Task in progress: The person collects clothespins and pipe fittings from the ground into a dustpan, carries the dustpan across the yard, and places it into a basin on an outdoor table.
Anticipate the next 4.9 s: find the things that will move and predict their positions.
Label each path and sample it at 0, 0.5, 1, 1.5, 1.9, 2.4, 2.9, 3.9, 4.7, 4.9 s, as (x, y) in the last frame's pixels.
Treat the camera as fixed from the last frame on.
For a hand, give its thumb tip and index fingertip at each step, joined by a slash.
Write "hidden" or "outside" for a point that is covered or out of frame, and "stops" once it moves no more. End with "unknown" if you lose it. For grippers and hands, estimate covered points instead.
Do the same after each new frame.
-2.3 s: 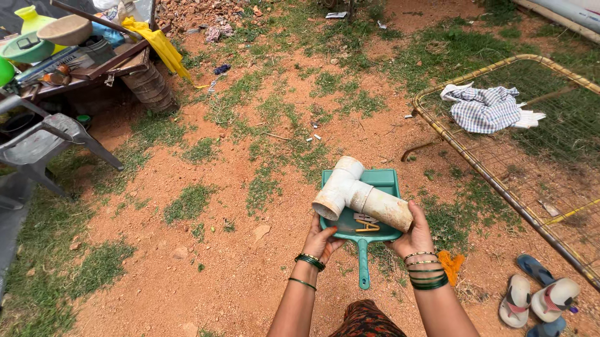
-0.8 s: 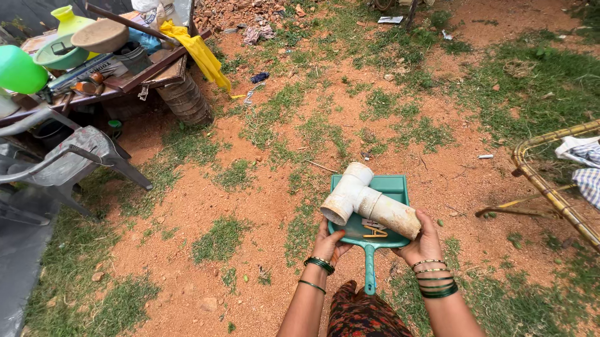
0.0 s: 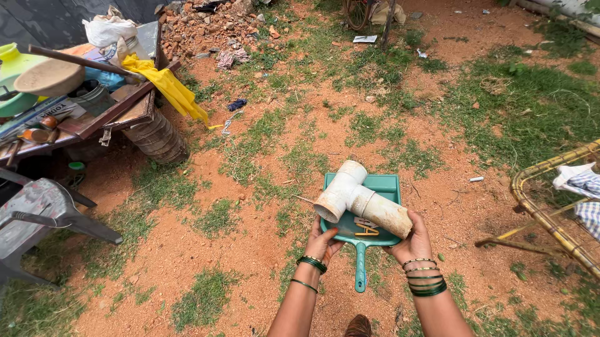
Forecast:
teal plastic dustpan: (362, 212) (367, 195) (366, 181) (361, 177) (369, 172) (380, 168) (369, 161) (351, 171) (347, 184) (345, 188)
large white PVC tee fitting: (357, 198) (363, 183) (364, 171) (362, 168) (370, 163) (377, 161) (368, 154) (349, 165) (344, 179) (342, 184)
yellow clothespin: (367, 232) (371, 213) (367, 200) (359, 194) (366, 188) (377, 184) (367, 176) (347, 183) (346, 196) (345, 202)
left hand: (335, 229)/(322, 212) (342, 211)/(331, 195) (340, 194)/(332, 180) (337, 190)/(334, 174) (348, 184)/(336, 171) (361, 183)/(348, 170) (350, 173)/(345, 167) (333, 177)/(330, 169) (332, 194)/(329, 189) (332, 199)/(328, 197)
right hand: (412, 210)/(399, 207) (412, 193)/(401, 190) (406, 185)/(398, 183) (395, 188)/(390, 184) (404, 186)/(398, 183) (415, 179)/(408, 177) (401, 172)/(395, 171) (381, 187)/(375, 188) (370, 197)/(369, 194) (371, 200)/(368, 198)

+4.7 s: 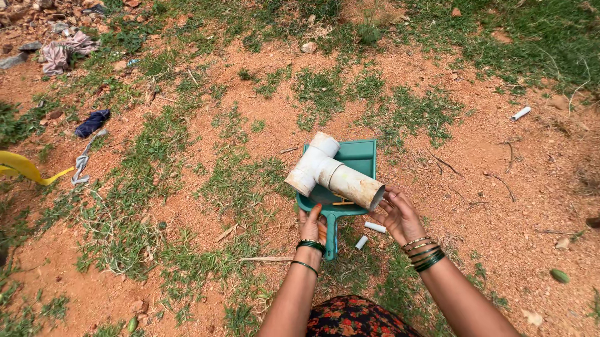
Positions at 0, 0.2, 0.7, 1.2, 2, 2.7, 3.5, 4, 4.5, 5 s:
teal plastic dustpan: (337, 180) (335, 187) (324, 213) (313, 237) (309, 238) (317, 237) (322, 235) (340, 235) (352, 235) (361, 226)
large white PVC tee fitting: (330, 174) (328, 183) (319, 208) (309, 233) (303, 235) (313, 231) (318, 230) (337, 229) (347, 228) (355, 219)
yellow clothespin: (343, 201) (343, 209) (332, 231) (322, 256) (318, 257) (324, 255) (328, 254) (345, 255) (354, 255) (361, 247)
short white pipe piece: (375, 227) (375, 227) (375, 227) (375, 227) (365, 244) (357, 217) (372, 211) (366, 232) (382, 240) (392, 234)
short white pipe piece: (361, 242) (361, 242) (361, 242) (361, 242) (361, 242) (358, 218) (374, 221) (354, 224) hidden hidden
tiny white pipe stub: hidden hidden (355, 201) (355, 201) (355, 201) (355, 201) (369, 206) hidden hidden hidden
left hand: (320, 205)/(311, 197) (320, 213)/(312, 209) (313, 239)/(303, 235) (303, 264)/(291, 258) (300, 266)/(290, 261) (307, 262)/(293, 252) (311, 259)/(297, 250) (327, 258)/(314, 246) (336, 261)/(320, 246) (348, 251)/(327, 235)
right hand: (393, 195)/(385, 189) (391, 198)/(381, 194) (382, 214)/(380, 216) (375, 238)/(379, 220) (371, 244)/(365, 235) (364, 221)/(358, 212) (368, 213)/(371, 208) (388, 198)/(371, 195) (397, 226)/(389, 226) (402, 227)/(398, 219)

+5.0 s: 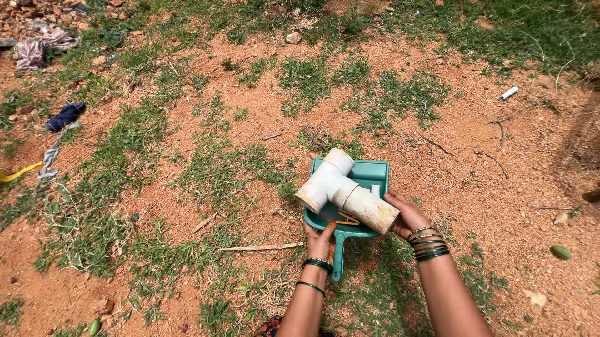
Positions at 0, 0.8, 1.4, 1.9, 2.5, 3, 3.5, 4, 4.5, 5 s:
teal plastic dustpan: (347, 198) (370, 175) (381, 148) (387, 111) (393, 80) (377, 64) (356, 43) (376, 45) outside outside
large white PVC tee fitting: (341, 191) (367, 170) (377, 141) (384, 104) (385, 68) (374, 49) (350, 25) (371, 27) outside outside
yellow clothespin: (348, 220) (368, 198) (375, 172) (380, 140) (381, 114) (364, 101) (338, 77) (357, 79) (449, 36) (487, 37)
short white pipe piece: (375, 191) (402, 174) (418, 145) (434, 107) (451, 69) (440, 53) (415, 34) (438, 38) outside outside
left hand: (334, 224)/(313, 210) (356, 202)/(330, 185) (362, 174)/(332, 156) (363, 141)/(330, 126) (360, 104)/(321, 90) (339, 72)/(302, 61) (307, 46)/(278, 40) (329, 46)/(304, 38) (427, 16)/(387, 13) (465, 18)/(424, 10)
right hand: (389, 195)/(385, 192) (413, 178)/(405, 175) (430, 150)/(421, 148) (447, 113)/(436, 117) (466, 89)/(455, 94) (456, 85)/(444, 90) (431, 61)/(420, 68) (448, 69)/(430, 73) (564, 2)/(544, 8) outside/(591, 16)

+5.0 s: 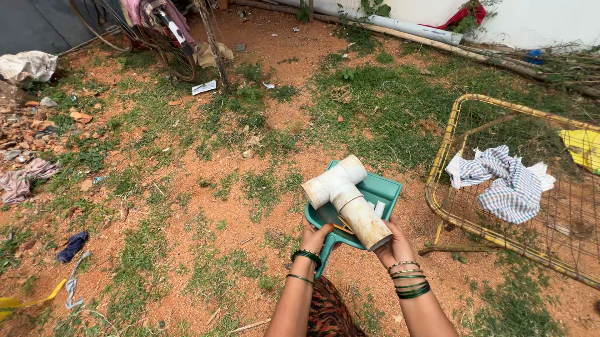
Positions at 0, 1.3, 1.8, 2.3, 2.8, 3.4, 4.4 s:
teal plastic dustpan: (352, 208) (365, 147) (377, 151) (364, 157) (352, 165) (354, 177) (356, 208)
large white PVC tee fitting: (345, 198) (359, 142) (371, 147) (358, 153) (347, 161) (350, 173) (356, 205)
yellow clothespin: (344, 227) (357, 165) (372, 169) (358, 172) (346, 178) (350, 190) (355, 219)
short white pipe piece: (379, 209) (388, 149) (401, 152) (386, 158) (371, 166) (372, 178) (373, 208)
short white pipe piece: (370, 206) (381, 147) (393, 151) (379, 156) (366, 164) (367, 176) hidden
short white pipe piece: (377, 186) (377, 186) (377, 186) (377, 186) (377, 186) (377, 186) (392, 207)
left hand: (332, 224)/(314, 206) (348, 164)/(338, 156) (363, 169)/(350, 161) (350, 173)/(338, 168) (339, 178)/(327, 174) (343, 190)/(335, 186) (349, 219)/(339, 213)
right hand: (386, 221)/(384, 210) (397, 157)/(396, 152) (414, 157)/(408, 153) (398, 162)/(394, 161) (386, 170)/(382, 167) (392, 179)/(392, 176) (389, 214)/(393, 203)

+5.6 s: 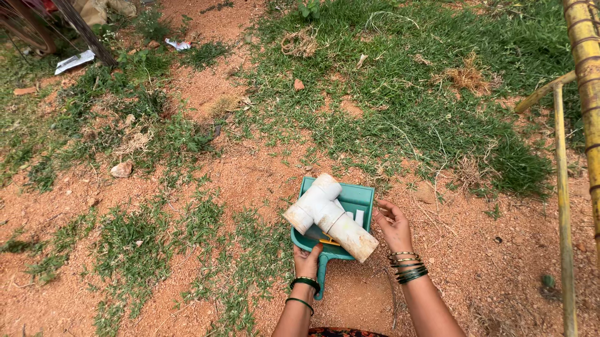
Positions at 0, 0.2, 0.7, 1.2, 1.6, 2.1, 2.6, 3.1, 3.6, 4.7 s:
teal plastic dustpan: (332, 220) (331, 214) (325, 202) (326, 194) (321, 184) (322, 159) (325, 133) (312, 94) (284, 73) (127, 55)
large white PVC tee fitting: (328, 215) (326, 210) (320, 200) (319, 191) (314, 183) (316, 157) (317, 131) (300, 91) (269, 71) (104, 50)
yellow clothespin: (330, 242) (330, 236) (321, 225) (321, 219) (316, 209) (317, 185) (316, 163) (301, 131) (276, 124) (122, 127)
short white pipe piece: (359, 218) (359, 212) (353, 199) (353, 192) (349, 182) (353, 156) (360, 130) (356, 86) (338, 63) (193, 36)
short white pipe piece: (350, 215) (349, 210) (344, 199) (345, 191) (340, 181) (344, 155) (349, 129) (342, 87) (322, 64) (170, 37)
left hand: (319, 244)/(306, 232) (319, 240)/(305, 229) (314, 229)/(299, 216) (313, 222)/(297, 207) (308, 214)/(290, 200) (310, 190)/(291, 175) (309, 168)/(288, 152) (290, 135)/(263, 118) (261, 123)/(233, 109) (74, 133)/(70, 109)
right hand: (375, 214)/(378, 202) (367, 213)/(371, 205) (360, 206)/(363, 192) (360, 200)/(359, 187) (356, 190)/(355, 178) (361, 164)/(360, 155) (370, 138)/(369, 128) (367, 96)/(365, 91) (352, 69)/(354, 63) (202, 56)/(234, 40)

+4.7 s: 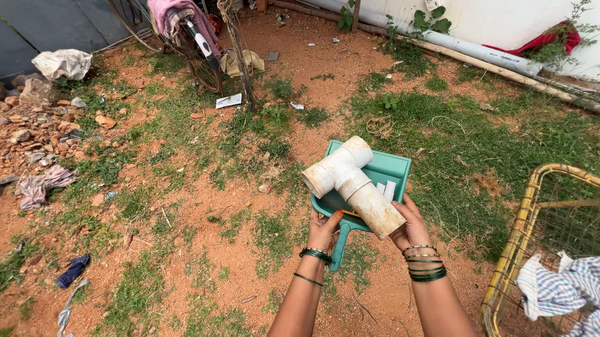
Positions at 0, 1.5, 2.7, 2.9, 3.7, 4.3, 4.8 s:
teal plastic dustpan: (360, 188) (315, 178) (181, 235) (158, 255) (66, 304) outside outside
large white PVC tee fitting: (352, 183) (307, 173) (178, 229) (153, 248) (51, 305) outside outside
yellow clothespin: (351, 213) (319, 199) (195, 255) (175, 273) (89, 318) outside outside
short white pipe piece: (389, 191) (342, 166) (198, 213) (174, 229) (82, 270) (2, 292) outside
short white pipe piece: (380, 188) hidden hidden hidden hidden outside outside
left hand: (339, 213)/(323, 195) (305, 207)/(281, 196) (183, 282)/(141, 275) (157, 308)/(124, 300) outside outside outside
right hand: (396, 204)/(398, 190) (359, 180)/(354, 167) (226, 215)/(219, 211) (203, 228)/(197, 229) (117, 263)/(112, 256) (46, 278)/(34, 274) outside

